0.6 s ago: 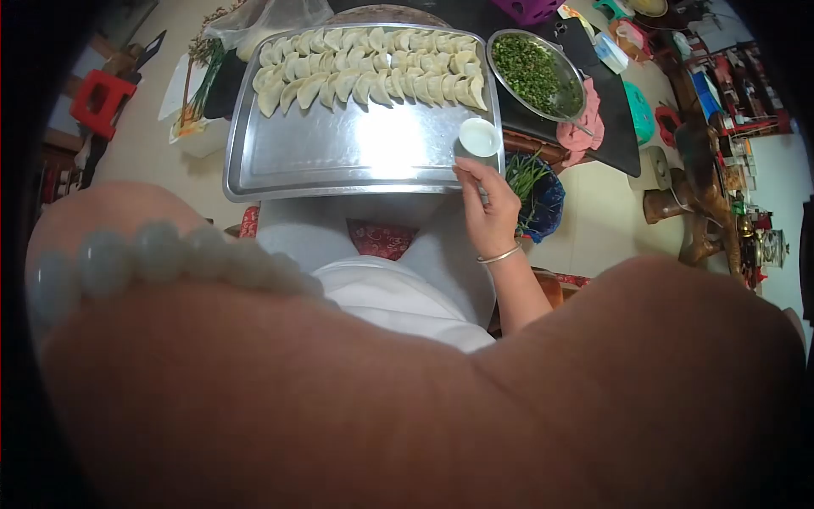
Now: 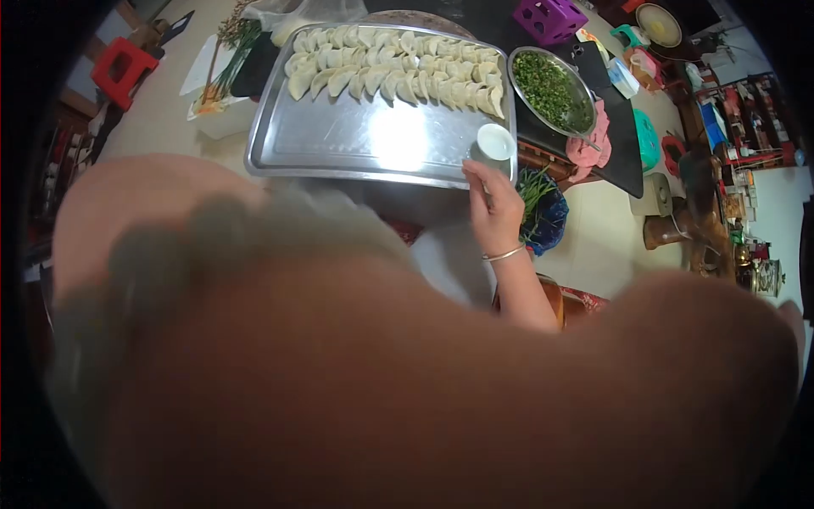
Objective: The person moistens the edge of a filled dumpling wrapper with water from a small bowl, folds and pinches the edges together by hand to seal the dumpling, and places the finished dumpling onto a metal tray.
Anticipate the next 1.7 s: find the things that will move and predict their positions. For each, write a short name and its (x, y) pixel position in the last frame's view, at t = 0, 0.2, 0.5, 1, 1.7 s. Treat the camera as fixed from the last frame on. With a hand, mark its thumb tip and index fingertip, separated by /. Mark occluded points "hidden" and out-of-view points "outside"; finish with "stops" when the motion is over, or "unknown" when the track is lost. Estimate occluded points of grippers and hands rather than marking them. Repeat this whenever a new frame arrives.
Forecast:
left hand: (483, 465)/(570, 432) (628, 132)/(650, 220) (380, 34)/(477, 100) unknown

